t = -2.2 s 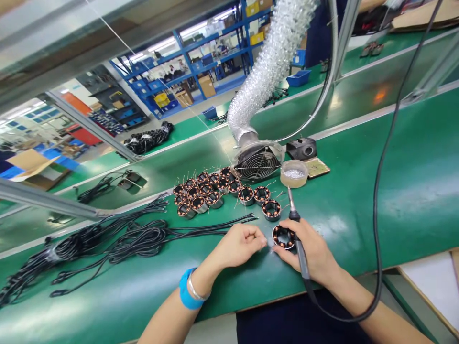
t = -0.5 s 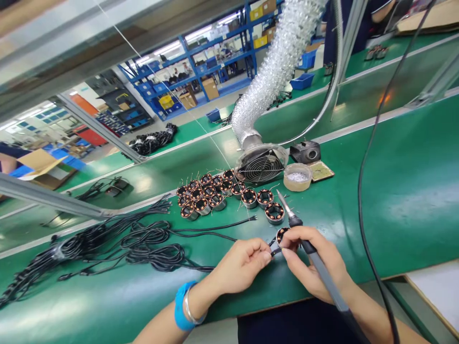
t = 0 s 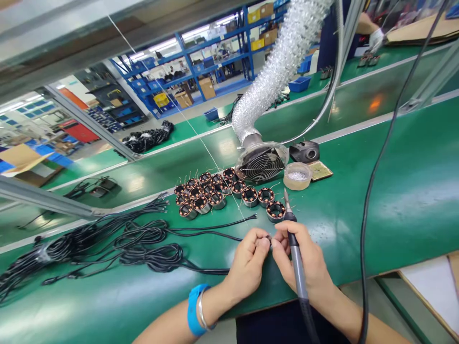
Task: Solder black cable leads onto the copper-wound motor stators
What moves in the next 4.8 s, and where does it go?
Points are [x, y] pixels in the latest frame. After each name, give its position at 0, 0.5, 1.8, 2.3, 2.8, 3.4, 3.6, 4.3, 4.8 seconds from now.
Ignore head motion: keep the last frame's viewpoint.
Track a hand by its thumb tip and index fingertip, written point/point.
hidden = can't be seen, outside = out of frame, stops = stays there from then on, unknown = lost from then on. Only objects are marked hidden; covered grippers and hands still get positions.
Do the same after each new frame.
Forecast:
soldering iron: [296, 256] [286, 257] [337, 250] [347, 242] [342, 243] [338, 258] stops
coiled black cable: [156, 257] [151, 260] [164, 252] [164, 252] [167, 248] stops
left hand: [268, 238]/[269, 246] [266, 241]/[268, 249] [272, 229]/[268, 237] [267, 225]/[267, 230] stops
right hand: [277, 240]/[277, 228] [267, 246]/[256, 240] [304, 232]/[294, 216] [312, 233]/[305, 226] [309, 234]/[301, 227] [308, 246]/[295, 236] [312, 244]/[298, 234] [305, 247]/[292, 237] [308, 247]/[294, 236]

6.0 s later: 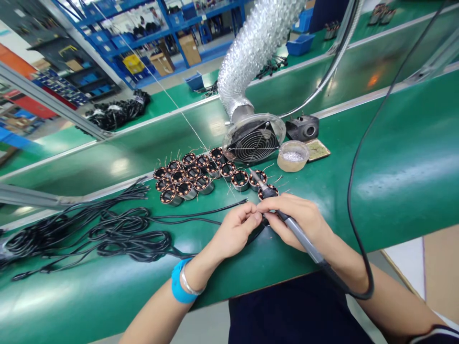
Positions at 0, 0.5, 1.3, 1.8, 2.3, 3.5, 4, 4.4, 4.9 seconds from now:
soldering iron: [293, 226] [302, 231] [356, 239] [349, 242] [354, 270] [303, 252] [298, 259] [296, 256] [303, 246]
left hand: [264, 214]/[260, 223] [265, 216]/[258, 226] [262, 219]/[261, 230] [263, 219]/[260, 231] [264, 220]/[262, 233] [264, 227]/[265, 235] [269, 227]/[266, 242] [270, 231]/[264, 244] [268, 223]/[258, 237]
right hand: [271, 212]/[260, 211] [277, 224]/[270, 212] [317, 231]/[306, 220] [312, 233]/[301, 228] [316, 251]/[298, 244] [281, 231]/[268, 229] [278, 237]/[266, 235] [280, 236]/[266, 233] [282, 227]/[275, 224]

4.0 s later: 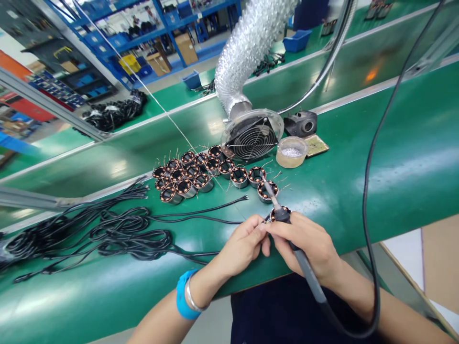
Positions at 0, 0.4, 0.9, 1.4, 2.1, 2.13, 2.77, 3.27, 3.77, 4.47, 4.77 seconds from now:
soldering iron: [298, 252] [296, 249] [302, 239] [318, 243] [357, 252] [356, 252] [365, 264] [354, 273] [368, 270] [364, 241] [330, 190]
left hand: [269, 221]/[266, 237] [270, 225]/[264, 239] [267, 218]/[258, 232] [267, 218]/[260, 232] [266, 220]/[262, 235] stops
right hand: [278, 232]/[265, 230] [280, 230]/[266, 227] [281, 222]/[274, 218] [293, 225]/[283, 218] [319, 242]/[307, 235] [318, 242]/[306, 235] [328, 247]/[311, 237] [317, 256]/[301, 246] [329, 252]/[314, 237] [325, 221]/[319, 208] [310, 178]/[309, 163]

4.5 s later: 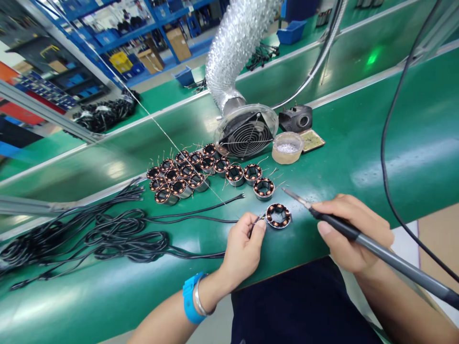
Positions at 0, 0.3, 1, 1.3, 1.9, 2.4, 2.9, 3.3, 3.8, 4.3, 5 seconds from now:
soldering iron: [360, 238] [326, 186] [302, 231] [298, 230] [292, 223] [290, 226] [302, 233] [337, 203] [315, 200] [301, 210] [302, 210]
copper-wound motor stator: [278, 216] [278, 216] [276, 215] [274, 215] [276, 218] [276, 219] [285, 229] [295, 248] stops
copper-wound motor stator: [264, 188] [264, 188] [264, 188] [264, 188] [264, 188] [264, 188] [264, 188] [268, 191] [276, 203] [282, 206] [284, 205]
left hand: [263, 220]/[260, 234] [263, 220]/[261, 234] [265, 223]/[259, 227] [270, 221]/[267, 227] [257, 218]/[259, 225] [260, 225]/[265, 231] [253, 225]/[262, 216] [258, 199]/[268, 192] [272, 191]/[281, 191] [264, 206]/[258, 216] [277, 203]/[268, 214]
right hand: [321, 218]/[314, 206] [306, 174]/[304, 159] [280, 219]/[272, 216] [274, 220]/[269, 217] [271, 218]/[262, 210] [270, 221]/[259, 214] [279, 232]/[274, 221] [306, 200]/[304, 186] [297, 205]/[290, 187] [281, 217]/[280, 196] [279, 215]/[281, 196]

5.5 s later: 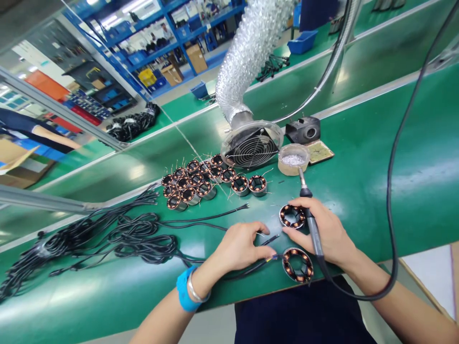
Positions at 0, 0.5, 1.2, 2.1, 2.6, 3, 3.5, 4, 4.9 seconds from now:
soldering iron: [313, 224] [326, 231] [296, 226] [302, 215] [303, 219] [348, 226] [352, 218] [351, 220] [346, 237]
left hand: [279, 249]/[272, 242] [277, 225]/[272, 229] [263, 208]/[263, 218] [270, 215]/[268, 223] [270, 206]/[267, 215] [268, 203]/[266, 211] [267, 205]/[267, 213] stops
right hand: [288, 225]/[290, 205] [288, 224]/[289, 211] [277, 223]/[274, 205] [274, 206]/[266, 202] [275, 205]/[269, 202] [310, 211]/[300, 197] [316, 211]/[308, 204] [316, 211]/[309, 205] [309, 224]/[300, 213]

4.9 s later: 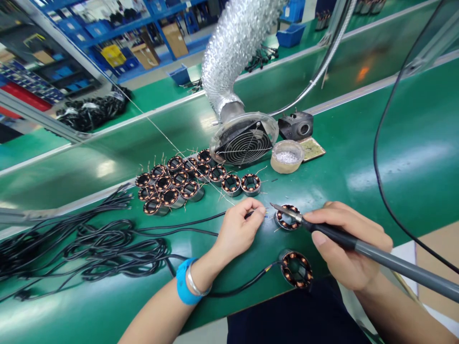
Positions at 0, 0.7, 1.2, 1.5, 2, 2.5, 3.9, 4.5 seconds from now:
soldering iron: [358, 246] [339, 261] [351, 258] [350, 256] [349, 253] [312, 228] [309, 223] [366, 228]
right hand: [313, 230]/[305, 219] [304, 242]/[296, 230] [313, 238]/[307, 224] [312, 237]/[308, 224] [314, 231]/[312, 217] [282, 214]/[274, 211] [284, 215]/[280, 203] [325, 221]/[314, 211]

